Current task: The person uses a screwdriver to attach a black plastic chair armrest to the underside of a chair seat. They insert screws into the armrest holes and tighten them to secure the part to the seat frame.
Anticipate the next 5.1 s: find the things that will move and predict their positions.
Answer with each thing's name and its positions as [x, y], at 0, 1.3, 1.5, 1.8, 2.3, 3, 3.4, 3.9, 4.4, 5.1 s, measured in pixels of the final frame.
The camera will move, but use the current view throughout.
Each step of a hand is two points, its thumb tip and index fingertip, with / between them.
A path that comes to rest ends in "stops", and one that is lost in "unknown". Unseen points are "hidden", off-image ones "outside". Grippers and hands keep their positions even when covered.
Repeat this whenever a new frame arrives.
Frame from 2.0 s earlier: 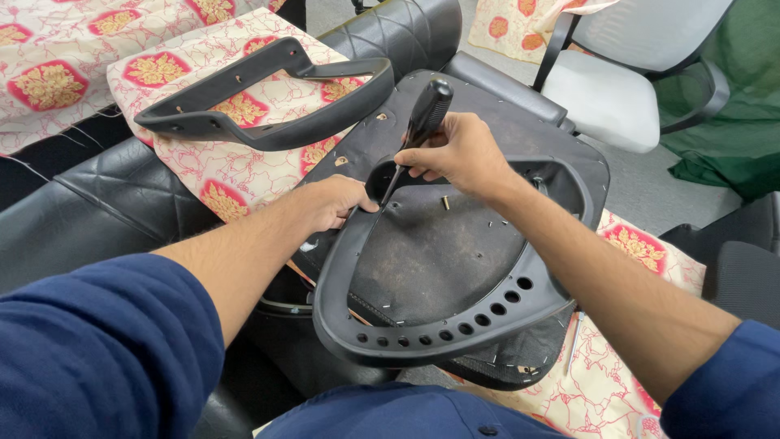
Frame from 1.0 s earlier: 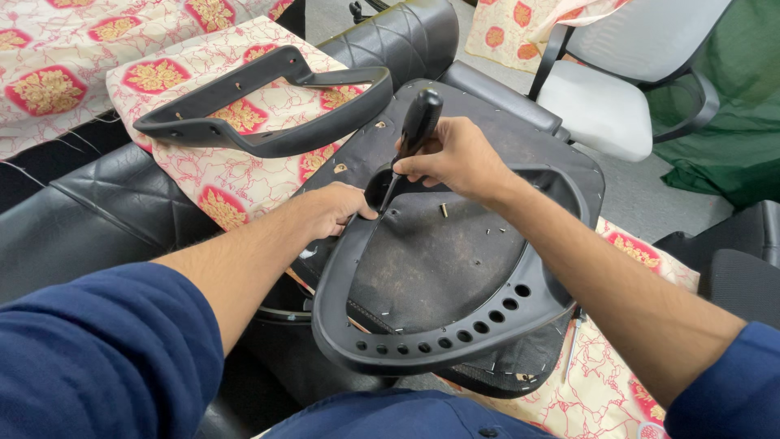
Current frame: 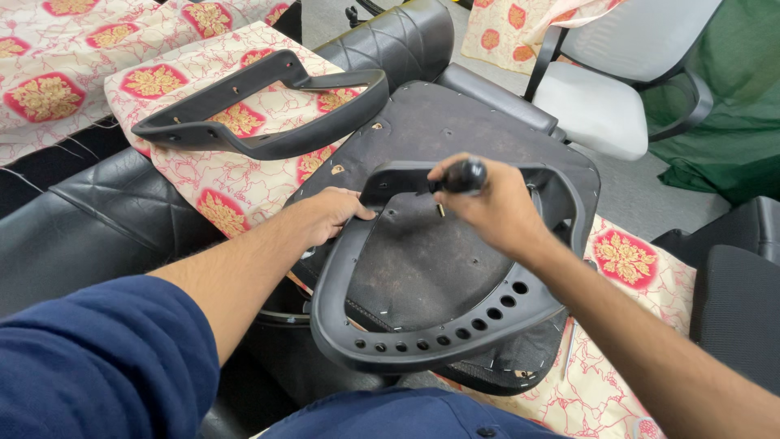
black-handled screwdriver: [461, 178] [385, 284] [385, 284] [385, 284] [385, 284] [385, 284] [385, 284] [385, 284] [385, 284] [404, 278]
black plastic armrest with a row of round holes: [462, 338] [459, 336] [460, 335] [456, 328] [458, 331] [453, 334] [454, 334] [456, 333] [457, 334] [439, 312]
small silver screw: hidden hidden hidden [487, 236] [428, 217] [352, 254] [353, 253] [354, 255] [354, 256] hidden
left hand: [373, 214]/[378, 204] [344, 260]/[346, 273] [346, 260]/[348, 265] [345, 253]/[351, 257] [348, 255]/[355, 260] [348, 254]/[355, 258] [348, 254]/[356, 258] [348, 254]/[356, 258] [349, 254]/[357, 260] [346, 244]/[327, 234]
right hand: [442, 201]/[439, 185] [481, 230]/[492, 233] [486, 234]/[492, 232] [492, 235]/[497, 233] [435, 216]/[434, 220] [357, 248]/[359, 251] [363, 249]/[360, 251] [359, 248]/[362, 251] [359, 248]/[363, 253] [442, 267]/[425, 252]

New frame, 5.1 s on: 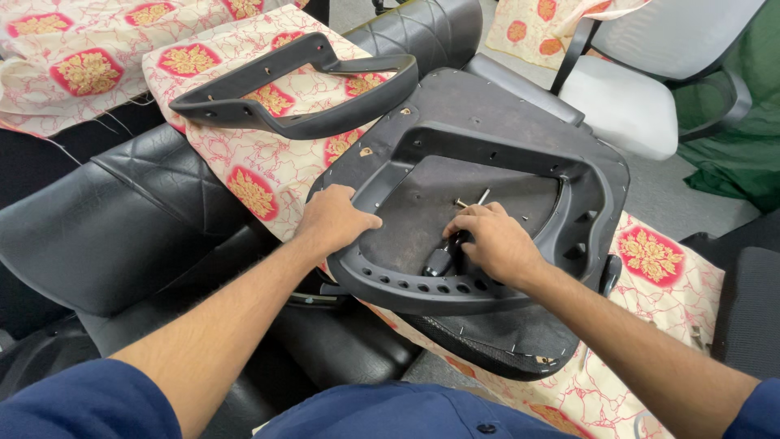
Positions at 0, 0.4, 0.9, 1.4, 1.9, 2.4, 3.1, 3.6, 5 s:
black-handled screwdriver: [451, 246] [432, 146] [407, 122] [411, 123] [419, 128] [426, 139] [415, 125] [413, 127] [426, 137]
left hand: [374, 224]/[354, 214] [365, 226]/[367, 189] [365, 224]/[364, 201] [365, 222]/[365, 199] [367, 225]/[367, 205] [365, 224]/[366, 205] [365, 223]/[359, 197] stops
right hand: [467, 250]/[451, 235] [447, 171]/[449, 147] [400, 155]/[406, 144] [403, 157]/[410, 146] [410, 159]/[416, 150] [416, 172]/[415, 152] [408, 159]/[404, 141] [405, 165]/[400, 152] [403, 168]/[403, 149]

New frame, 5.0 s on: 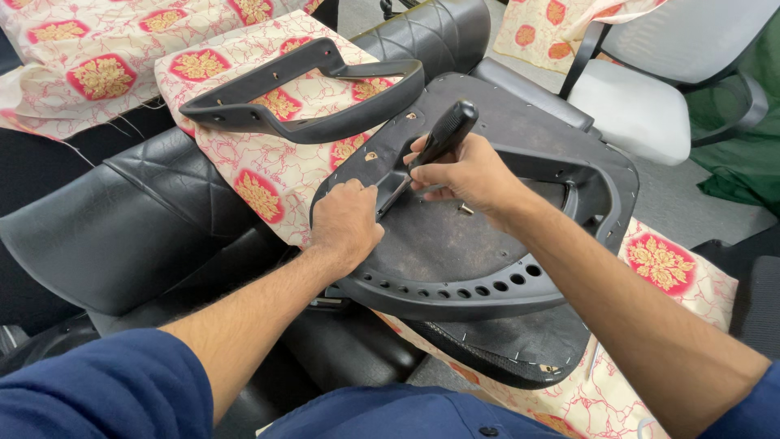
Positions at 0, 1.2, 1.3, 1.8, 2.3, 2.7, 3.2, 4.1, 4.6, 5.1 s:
black-handled screwdriver: [440, 141] [430, 133] [434, 133] [431, 132] [430, 129] [430, 128] [429, 130] [434, 136] [427, 130] [422, 127]

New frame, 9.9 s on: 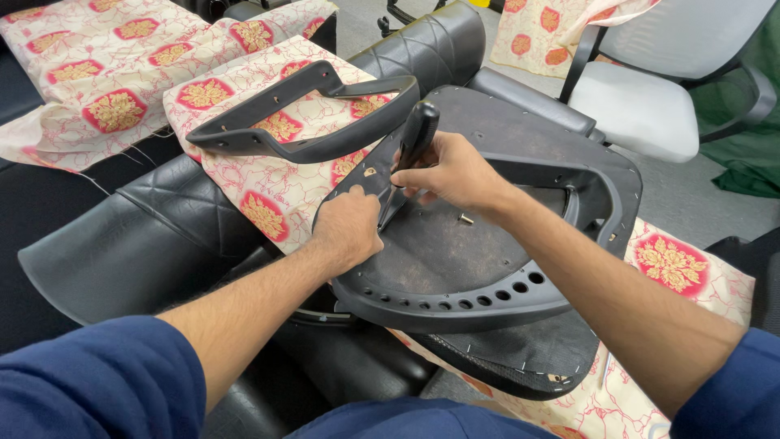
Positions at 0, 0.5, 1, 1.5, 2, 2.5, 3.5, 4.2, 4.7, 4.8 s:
black-handled screwdriver: [413, 141] [414, 139] [414, 139] [412, 139] [414, 141] [409, 142] [416, 144] [420, 143] [500, 178] [492, 211]
left hand: [371, 235]/[365, 215] [373, 238]/[366, 212] [373, 240]/[365, 214] [372, 237]/[366, 213] [371, 236]/[364, 215] [373, 238]/[366, 213] [373, 237]/[365, 214] [372, 239]/[365, 214] [379, 257]/[365, 199] [379, 261]/[352, 202]
right hand: [396, 179]/[400, 168] [398, 179]/[397, 166] [398, 182]/[405, 172] [392, 182]/[402, 174] [394, 180]/[404, 171] [394, 186]/[400, 178] [402, 182]/[394, 168] [400, 181]/[411, 178] [492, 196]/[487, 181] [499, 217]/[495, 201]

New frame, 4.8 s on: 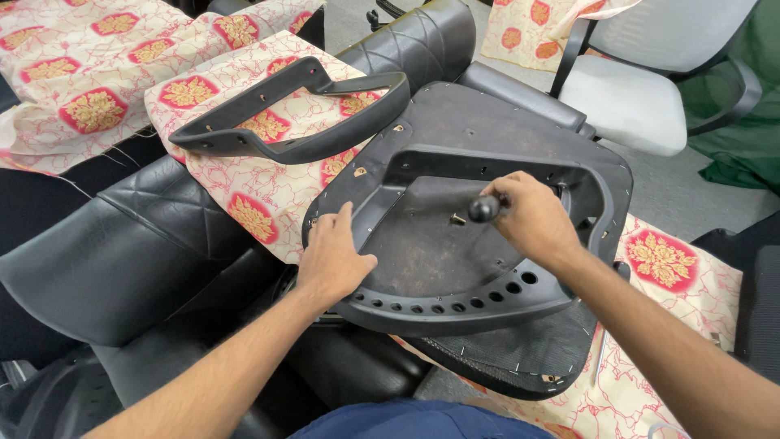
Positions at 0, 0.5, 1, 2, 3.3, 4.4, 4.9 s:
black-handled screwdriver: [484, 211] [489, 237] stops
black plastic armrest with a row of round holes: [458, 311] [458, 312] [456, 310] [448, 304] [441, 305] [433, 306] [435, 309]
left hand: [371, 261]/[342, 202] [344, 277]/[343, 285] [344, 277]/[343, 281] [339, 259]/[337, 269] [349, 265]/[343, 263] [331, 258]/[339, 261] [341, 265]/[342, 262]
right hand: [491, 215]/[486, 199] [523, 237]/[526, 224] [526, 231]/[522, 224] [523, 227]/[522, 224] [351, 253]/[352, 245] [356, 258]/[358, 268] [352, 261]/[360, 267]

